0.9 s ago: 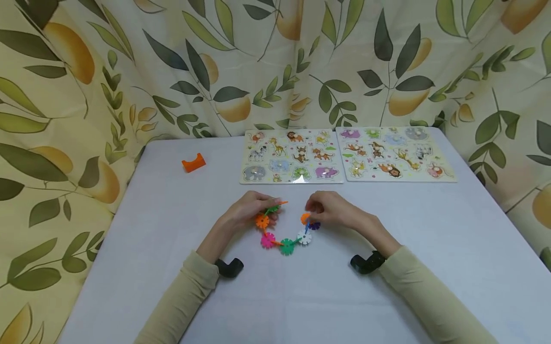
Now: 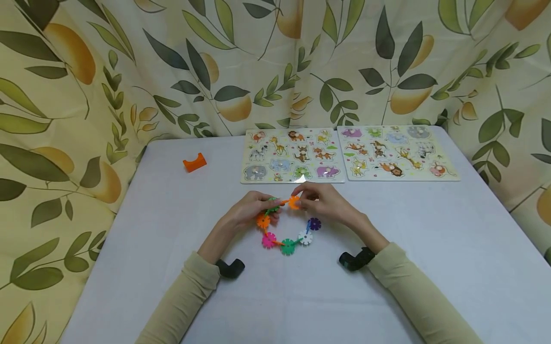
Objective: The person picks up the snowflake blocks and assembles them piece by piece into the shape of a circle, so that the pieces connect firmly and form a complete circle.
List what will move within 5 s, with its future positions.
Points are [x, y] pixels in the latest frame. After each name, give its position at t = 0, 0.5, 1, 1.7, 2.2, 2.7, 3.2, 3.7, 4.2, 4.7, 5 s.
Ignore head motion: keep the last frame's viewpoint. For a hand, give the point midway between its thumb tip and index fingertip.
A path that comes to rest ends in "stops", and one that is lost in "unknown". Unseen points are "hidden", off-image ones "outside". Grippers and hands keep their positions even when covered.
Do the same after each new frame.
multicolored snowflake block chain: [282, 236] [284, 236] [284, 238] [289, 234] [287, 234] [287, 235] [287, 236] [296, 238] stops
orange snowflake block: [294, 203] [292, 201] [289, 199] [285, 193] [282, 198] [284, 199] [283, 199] [283, 204] [281, 207] stops
purple snowflake block: [315, 224] [315, 224] [315, 224] [314, 221] [310, 207] [296, 199] [293, 199] stops
left hand: [292, 206] [294, 205] [297, 201] [293, 195] [291, 199] [291, 199] [292, 199] [299, 199] [299, 203] stops
right hand: [305, 200] [301, 198] [303, 192] [327, 220] [323, 207] [309, 201] [304, 202] [301, 199] [327, 199] [339, 209] [339, 207]

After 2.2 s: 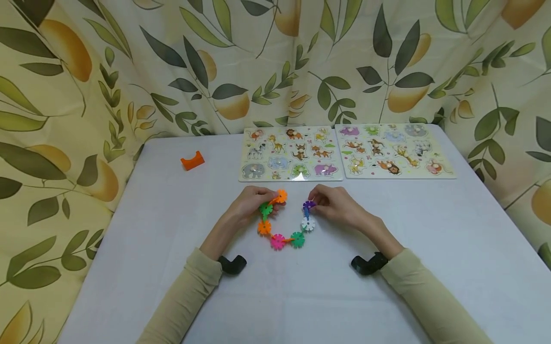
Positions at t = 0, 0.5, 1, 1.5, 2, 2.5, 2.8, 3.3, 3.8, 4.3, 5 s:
orange snowflake block: [281, 196] [282, 197] [282, 197] [282, 202] [280, 205] [279, 206] [279, 206] [279, 206] [279, 206] [280, 208] [273, 206]
purple snowflake block: [308, 205] [294, 197] [291, 197] [288, 197] [288, 198] [287, 199] [287, 199] [288, 199] [288, 198] [289, 199] [280, 198]
pink snowflake block: hidden hidden hidden hidden [325, 209] [325, 208] [326, 205] [314, 194] [299, 196] [298, 198] [288, 195]
right hand: [321, 205] [307, 199] [302, 200] [300, 197] [325, 197] [337, 207] [337, 205] [325, 192] [310, 194] [309, 196] [319, 203]

